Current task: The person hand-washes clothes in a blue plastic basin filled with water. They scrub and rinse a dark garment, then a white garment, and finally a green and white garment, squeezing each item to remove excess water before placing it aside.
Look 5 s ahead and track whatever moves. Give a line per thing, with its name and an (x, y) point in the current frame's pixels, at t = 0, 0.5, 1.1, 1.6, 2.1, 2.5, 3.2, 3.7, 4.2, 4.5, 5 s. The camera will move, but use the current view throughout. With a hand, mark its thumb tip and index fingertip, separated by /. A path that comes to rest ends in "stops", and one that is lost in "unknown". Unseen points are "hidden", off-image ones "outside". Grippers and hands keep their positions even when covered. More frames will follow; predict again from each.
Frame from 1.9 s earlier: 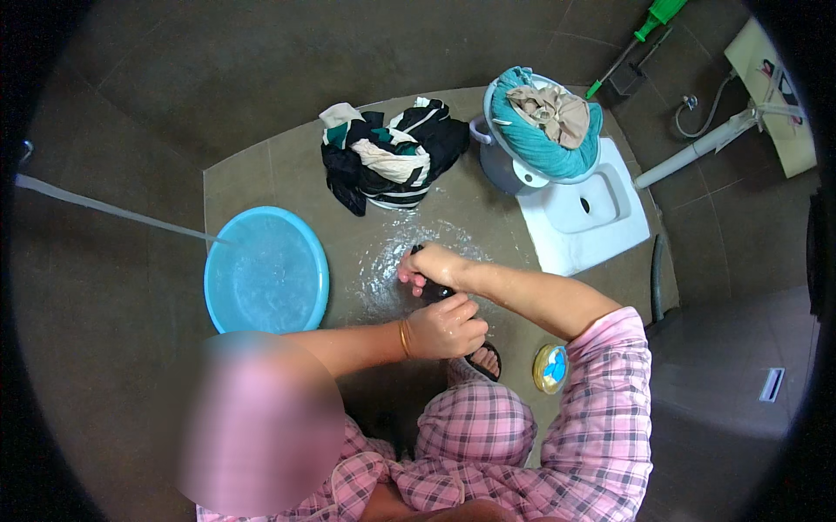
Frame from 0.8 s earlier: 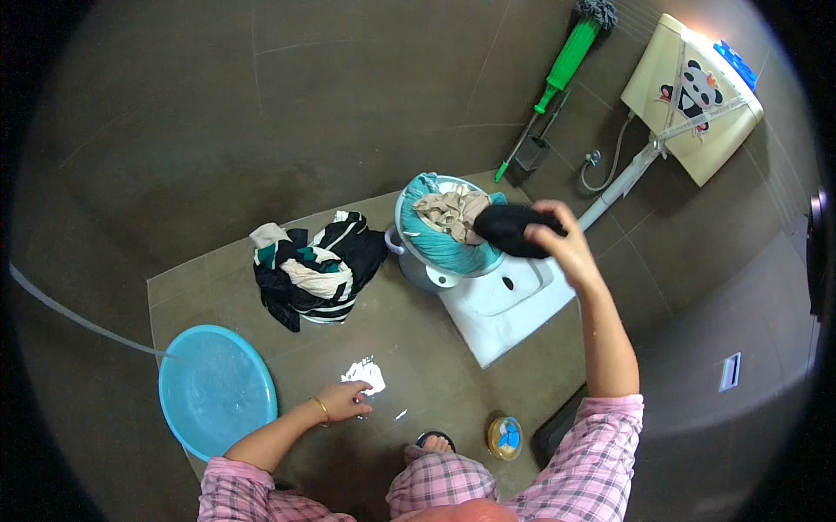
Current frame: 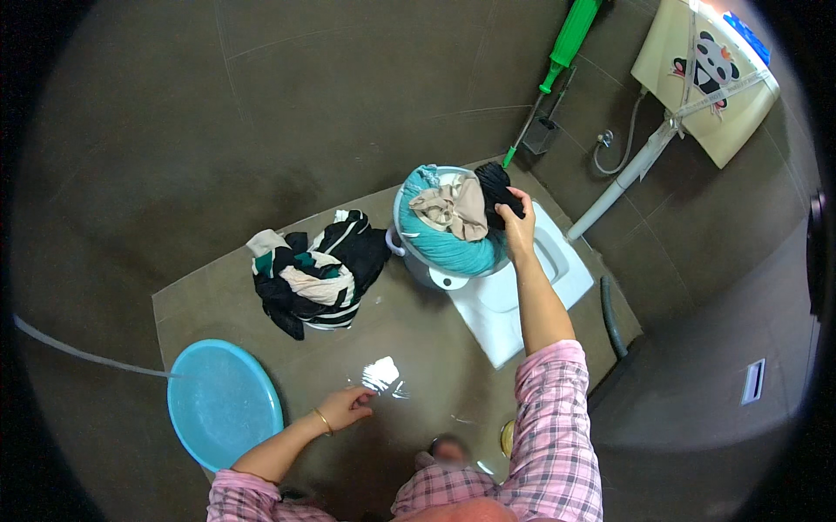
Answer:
small black garment: (498, 193) (500, 214) stops
cream, green and black shirt: (300, 274) (300, 274) (300, 274) (289, 259) (163, 337) (204, 425) (240, 424) (226, 420) (214, 421) (222, 403) (231, 413)
left hand: (371, 413)/(373, 393) (367, 415)/(369, 396) (335, 427)/(334, 407) (299, 439)/(278, 406) (301, 436)/(289, 412) (283, 445)/(265, 425) (233, 400)/(221, 388) (190, 418)/(189, 411) (192, 459)/(191, 452) (239, 408)/(213, 380) (219, 431)/(209, 420)
right hand: (500, 207)/(507, 192) (499, 205)/(518, 188) (349, 247)/(352, 227) (309, 261)/(318, 246) (158, 268)/(165, 261) (219, 391)/(208, 378) (258, 433)/(268, 416) (256, 405)/(254, 409) (225, 367)/(221, 354) (229, 363)/(223, 354) (242, 378)/(243, 369)

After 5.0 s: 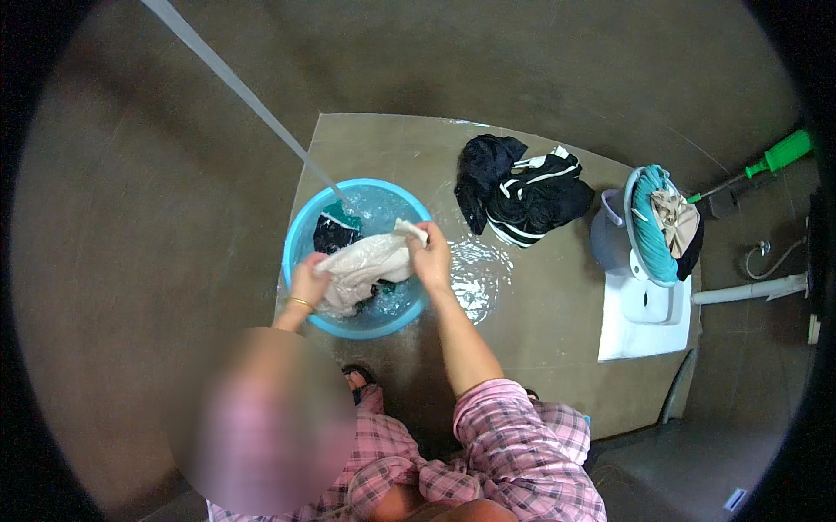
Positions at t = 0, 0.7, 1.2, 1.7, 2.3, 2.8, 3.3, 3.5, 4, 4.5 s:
cream, green and black shirt: (363, 265) (357, 262) (376, 281) (352, 277) (369, 264) (357, 276) (361, 275) (360, 274) (355, 289) (362, 268)
left hand: (333, 277)/(328, 260) (304, 204)/(316, 203) (359, 242)/(358, 232) (390, 211)/(391, 217) (343, 212)/(342, 210) (380, 240)/(370, 223) (372, 219)/(374, 234) (354, 224)/(363, 243) (369, 263)/(359, 236) (421, 281)/(414, 267)
right hand: (406, 239)/(412, 231) (400, 218)/(395, 185) (405, 246)/(404, 240) (395, 222)/(378, 226) (395, 206)/(394, 209) (401, 225)/(387, 226) (372, 225)/(360, 232) (381, 218)/(368, 231) (385, 258)/(384, 239) (413, 241)/(392, 241)

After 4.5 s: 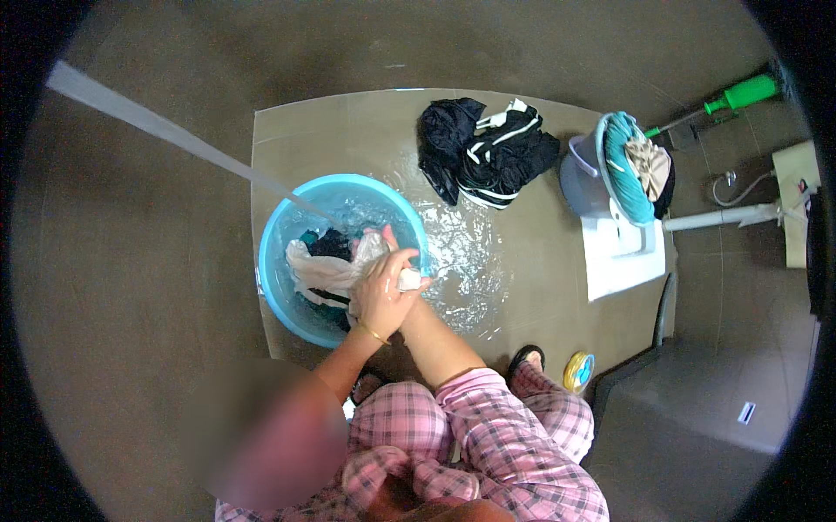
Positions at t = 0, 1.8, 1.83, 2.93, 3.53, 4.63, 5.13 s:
cream, green and black shirt: (342, 271) (331, 271) (342, 270) (332, 284) (340, 280) (353, 278) (411, 287)
left hand: (411, 273)/(401, 260) (315, 237)/(301, 218) (324, 239)/(310, 218) (315, 241)/(304, 236) (392, 222)/(389, 220) (337, 272)/(310, 231) (491, 285)/(489, 166)
right hand: (388, 228)/(365, 234) (356, 227)/(354, 207) (356, 234)/(351, 214) (339, 245)/(339, 218) (361, 233)/(354, 232) (352, 227)/(343, 215) (346, 310)/(331, 251)

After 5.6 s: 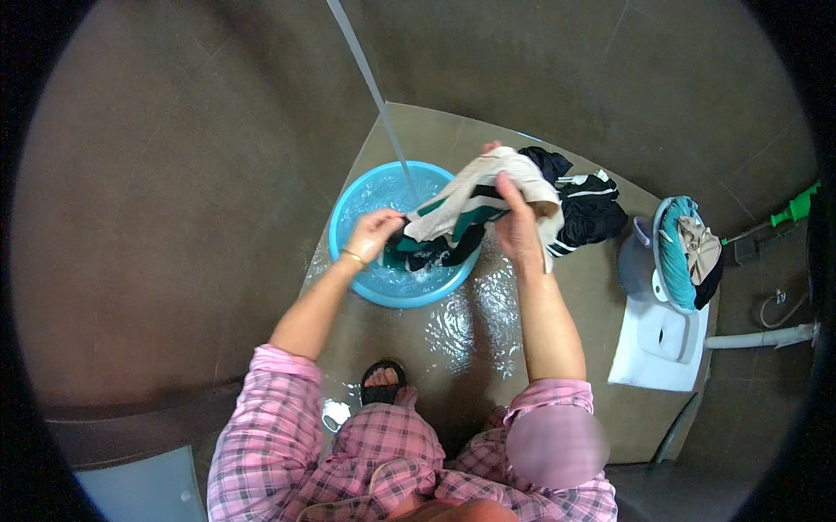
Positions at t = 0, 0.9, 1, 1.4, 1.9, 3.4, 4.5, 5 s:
cream, green and black shirt: (460, 213) (431, 244) (417, 242) (420, 249) (411, 243) (431, 246) (415, 248) (418, 232)
left hand: (398, 223)/(402, 219) (403, 260)/(407, 243) (382, 224)/(381, 211) (388, 211)/(387, 212) (459, 219)/(450, 227) (437, 195)/(427, 196) (397, 192)/(390, 193) (395, 269)/(400, 249)
right hand: (502, 178)/(500, 149) (462, 206)/(474, 210) (446, 206)/(464, 201) (433, 230)/(429, 233) (453, 215)/(433, 214) (440, 219)/(425, 220) (427, 216)/(420, 224) (430, 213)/(442, 216)

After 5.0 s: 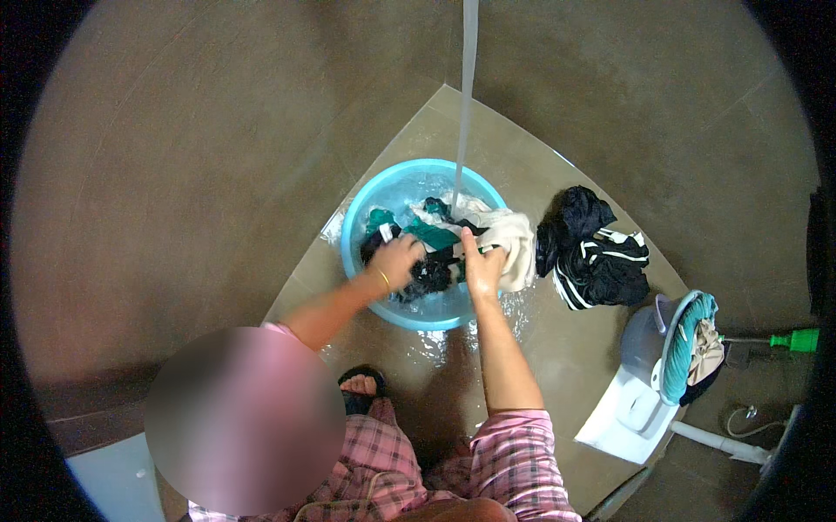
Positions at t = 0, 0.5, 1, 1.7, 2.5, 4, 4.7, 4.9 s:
cream, green and black shirt: (444, 244) (438, 228) (449, 227) (453, 238) (472, 256) (448, 247) stops
left hand: (406, 274)/(418, 255) (432, 263)/(429, 241) (432, 245)/(428, 241) (473, 336)/(475, 320) (469, 317)/(459, 319) (392, 262)/(404, 254) (403, 253)/(407, 237) (402, 279)/(414, 256)
right hand: (466, 232)/(475, 235) (483, 258)/(487, 262) (474, 263)/(482, 258) (492, 258)/(463, 247) (464, 271)/(452, 270) (442, 271)/(437, 266) (434, 273)/(427, 269) (450, 281)/(443, 275)

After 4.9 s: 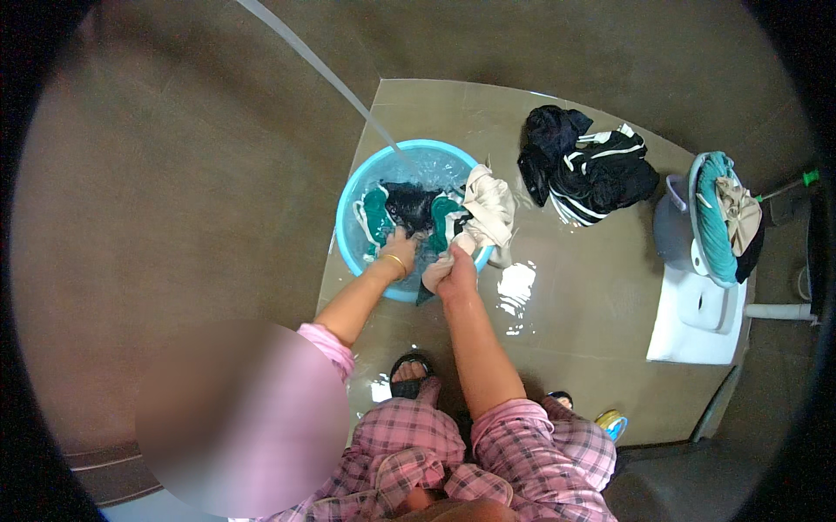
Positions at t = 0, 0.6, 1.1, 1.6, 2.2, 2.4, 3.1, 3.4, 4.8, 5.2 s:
cream, green and black shirt: (441, 218) (435, 219) (442, 222) (443, 211) (432, 218) (428, 221) (429, 216) (430, 216) (409, 231) (406, 252)
left hand: (412, 263)/(415, 239) (416, 234)/(409, 245) (411, 246)/(402, 238) (476, 273)/(473, 260) (405, 211)/(404, 232) (427, 233)/(426, 236) (375, 231)/(367, 216) (433, 261)/(430, 243) (372, 256)/(373, 260) (360, 263)/(358, 240)
right hand: (451, 246)/(444, 243) (418, 239)/(409, 239) (433, 245)/(431, 241) (447, 234)/(430, 233) (422, 236)/(407, 243) (428, 237)/(410, 236) (431, 241)/(442, 243) (452, 246)/(448, 231) (474, 240)/(476, 226) (401, 303)/(410, 290)

